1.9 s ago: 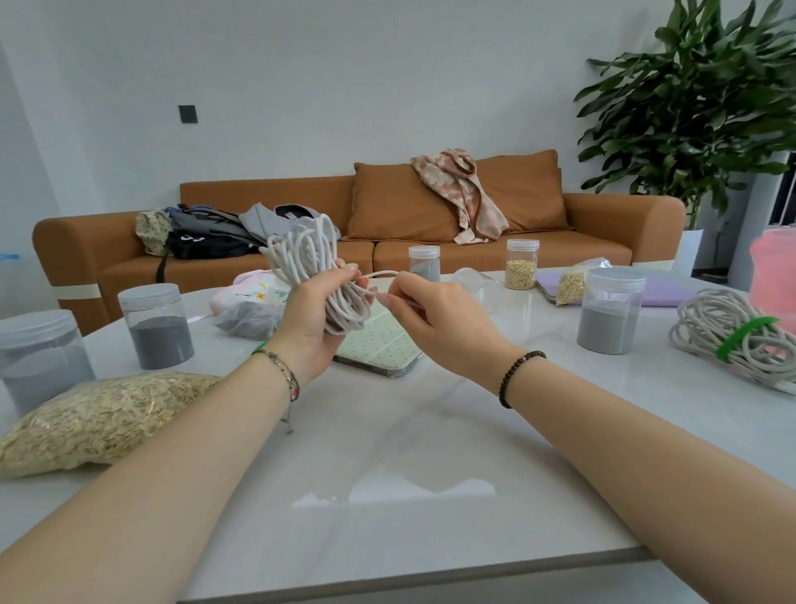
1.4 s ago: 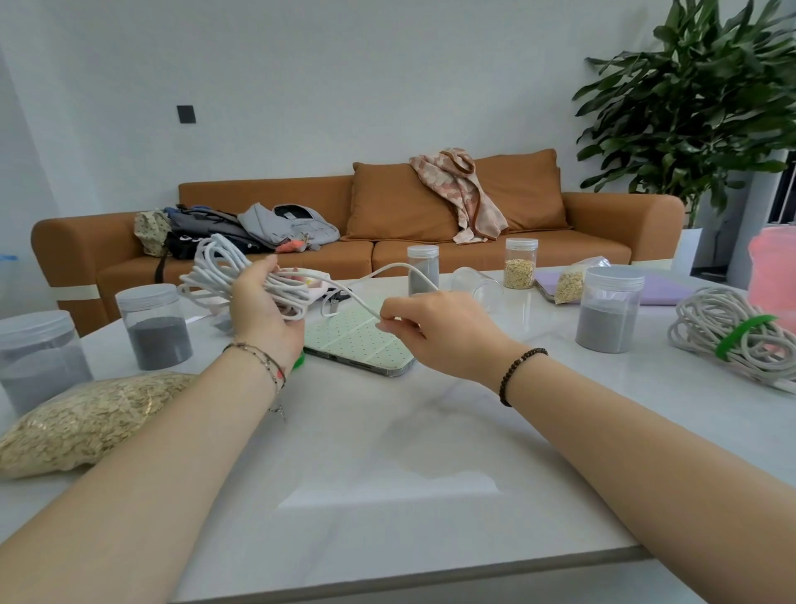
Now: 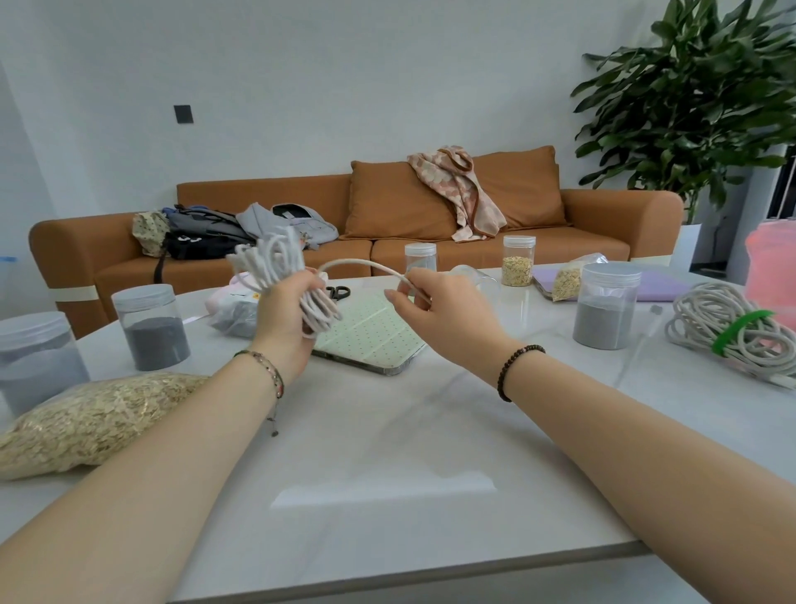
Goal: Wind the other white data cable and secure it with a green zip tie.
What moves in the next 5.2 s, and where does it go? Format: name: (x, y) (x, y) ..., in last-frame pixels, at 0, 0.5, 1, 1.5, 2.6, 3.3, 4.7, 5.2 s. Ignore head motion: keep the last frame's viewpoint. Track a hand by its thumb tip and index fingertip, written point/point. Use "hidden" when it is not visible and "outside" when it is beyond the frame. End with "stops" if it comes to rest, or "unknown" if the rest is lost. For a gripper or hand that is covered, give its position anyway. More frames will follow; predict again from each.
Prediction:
white coiled data cable: (286, 276) (339, 278) (368, 297) (291, 269) (255, 270) (294, 270) (312, 271) (368, 296)
left hand: (323, 288)/(320, 281) (377, 297)/(378, 284) (394, 326)/(405, 308) (333, 284)/(325, 282) (294, 283)/(288, 281) (325, 287)/(322, 270) (340, 284)/(341, 268) (391, 325)/(406, 312)
right hand: (391, 290)/(410, 310) (403, 283)/(413, 308) (393, 306)/(392, 333) (393, 318)/(387, 325) (385, 311)/(387, 321) (389, 308)/(399, 315) (416, 263)/(423, 270) (413, 260)/(411, 264)

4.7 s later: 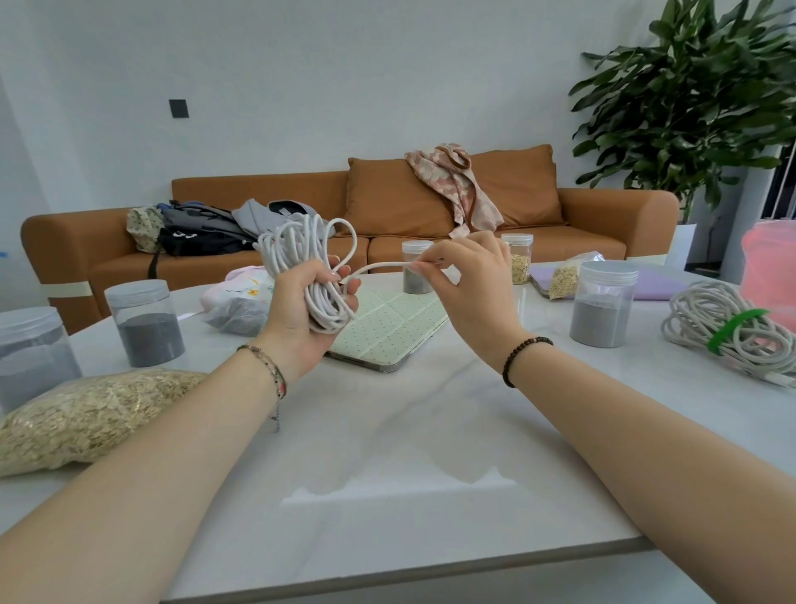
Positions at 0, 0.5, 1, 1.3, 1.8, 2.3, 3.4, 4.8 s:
white coiled data cable: (308, 266) (365, 292) (320, 262) (324, 261) (349, 281) (369, 290) (402, 292) (404, 301)
left hand: (336, 280)/(338, 265) (388, 322)/(403, 309) (353, 290)/(354, 275) (351, 289)/(352, 274) (378, 309)/(392, 285) (407, 318)/(413, 300) (431, 332)/(427, 286) (414, 344)/(413, 329)
right hand: (414, 260)/(421, 267) (410, 257)/(408, 261) (427, 245)/(410, 241) (428, 250)/(420, 251) (389, 276)/(403, 283) (408, 265)/(418, 277) (373, 290)/(383, 258) (387, 277)/(401, 273)

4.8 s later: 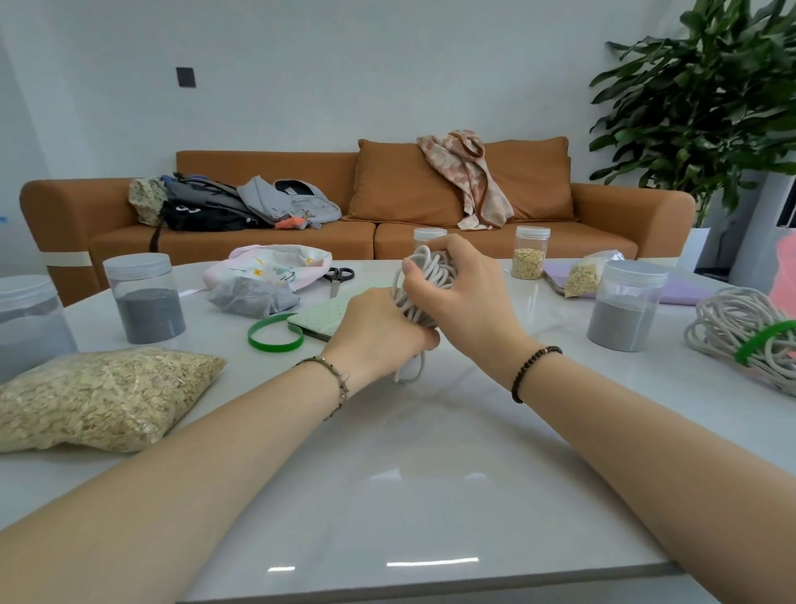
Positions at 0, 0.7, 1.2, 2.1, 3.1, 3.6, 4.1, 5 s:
white coiled data cable: (420, 291) (423, 295) (424, 309) (429, 299) (445, 301) (280, 218) (294, 218) (350, 266)
green zip tie: (275, 333) (275, 333) (275, 333) (275, 333) (275, 333) (275, 333) (266, 341) (422, 269)
left hand: (428, 336)/(428, 321) (438, 356)/(428, 345) (437, 348)/(430, 344) (431, 339)/(425, 330) (462, 356)/(456, 349) (300, 269)/(293, 257) (315, 268)/(302, 253) (372, 308)/(366, 299)
right hand: (405, 264)/(419, 261) (386, 266)/(401, 255) (418, 262)/(455, 284) (424, 234)/(438, 276) (460, 220)/(468, 255) (360, 310)/(345, 301) (288, 354)/(278, 347) (415, 261)/(415, 272)

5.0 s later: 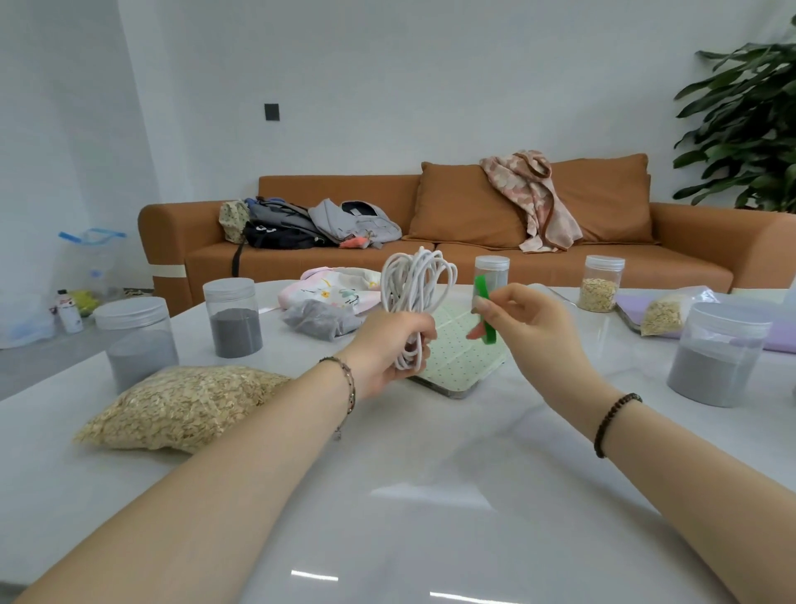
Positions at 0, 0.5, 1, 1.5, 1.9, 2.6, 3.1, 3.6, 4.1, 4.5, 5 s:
white coiled data cable: (413, 299) (412, 301) (404, 301) (420, 310) (413, 302) (457, 296) (451, 287) (415, 268) (476, 296) (494, 308) (462, 322)
green zip tie: (485, 309) (486, 273) (490, 271) (487, 326) (475, 285) (486, 335) (493, 354) (447, 291) (478, 313) (493, 332) (470, 287)
left hand: (432, 341)/(427, 332) (443, 334)/(431, 332) (434, 336)/(423, 331) (442, 347)/(434, 338) (443, 338)/(435, 331) (481, 323)/(480, 312) (469, 285)/(480, 301) (425, 267)/(436, 287) (476, 294)/(498, 325) (500, 318)/(514, 338) (446, 342)/(429, 328)
right hand: (477, 298)/(476, 309) (496, 287)/(479, 288) (493, 282)/(480, 280) (481, 292)/(473, 283) (478, 290)/(475, 269) (469, 309)/(471, 309) (475, 301)/(471, 299) (472, 298)/(473, 304) (485, 321)/(482, 322) (492, 322)/(489, 322) (531, 259)/(507, 296)

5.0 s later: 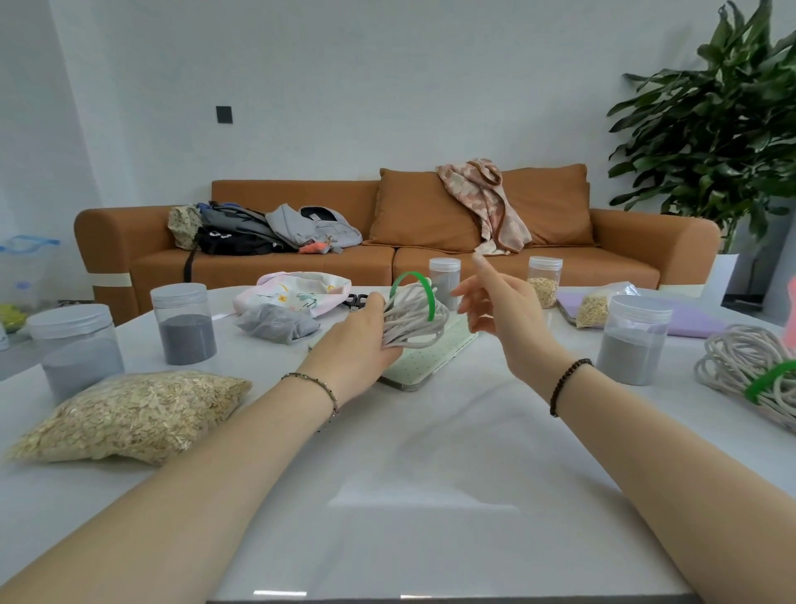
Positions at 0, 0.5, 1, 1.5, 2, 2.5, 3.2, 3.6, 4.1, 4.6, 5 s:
white coiled data cable: (413, 319) (394, 324) (391, 302) (404, 305) (402, 291) (409, 290) (401, 282) (413, 282) (423, 285) (425, 313) (430, 300)
green zip tie: (419, 286) (381, 322) (388, 303) (399, 306) (391, 298) (387, 292) (401, 293) (403, 290) (412, 298) (417, 314) (407, 301)
left hand: (398, 339)/(382, 326) (378, 335)/(359, 310) (401, 313)/(398, 324) (415, 322)/(422, 325) (407, 312)/(414, 312) (413, 293)/(420, 308) (395, 281)/(415, 290) (393, 277)/(399, 292) (404, 284)/(409, 293) (419, 299)/(431, 315) (414, 306)/(423, 299)
right hand: (472, 259)/(452, 294) (386, 329)/(393, 346) (411, 312)/(412, 328) (417, 313)/(418, 329) (409, 308)/(414, 327) (412, 312)/(421, 328) (422, 310)/(420, 310) (421, 305)/(428, 307) (423, 311)/(414, 300) (422, 316)/(437, 311) (427, 309)/(440, 295)

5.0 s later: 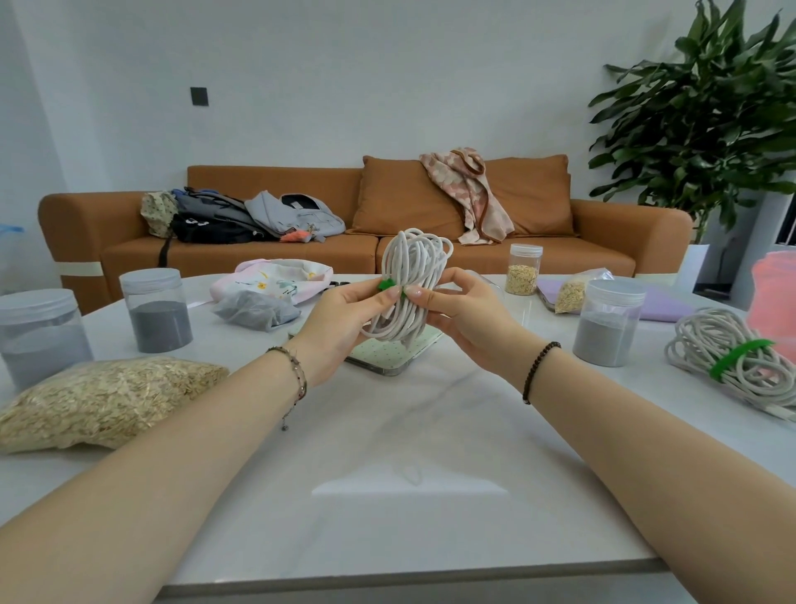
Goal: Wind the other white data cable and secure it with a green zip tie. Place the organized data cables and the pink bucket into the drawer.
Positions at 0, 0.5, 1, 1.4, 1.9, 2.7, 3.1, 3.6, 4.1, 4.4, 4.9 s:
white coiled data cable: (410, 284) (410, 286) (401, 282) (361, 309) (358, 308) (346, 314) stops
green zip tie: (388, 285) (388, 288) (404, 291) (349, 311) stops
pink plastic bucket: (775, 300) (775, 300) (775, 300) (775, 300) (775, 300) (775, 300) (775, 300) (786, 318) (545, 293) (477, 379) (452, 385)
left hand: (395, 290)/(404, 283) (395, 289)/(408, 277) (397, 286)/(398, 277) (363, 326)/(346, 296) (363, 319)/(343, 287) (633, 316)/(627, 321) (712, 334)/(693, 344) (598, 347)/(613, 357) (565, 295)/(535, 230) (522, 352)/(494, 301) (510, 385)/(443, 335)
right hand: (408, 293)/(420, 279) (404, 296)/(422, 288) (406, 278)/(423, 288) (428, 291)/(441, 306) (411, 314)/(422, 325) (758, 330)/(761, 336) outside outside (687, 296)/(682, 278) (610, 367)/(594, 344) (699, 327)/(711, 274)

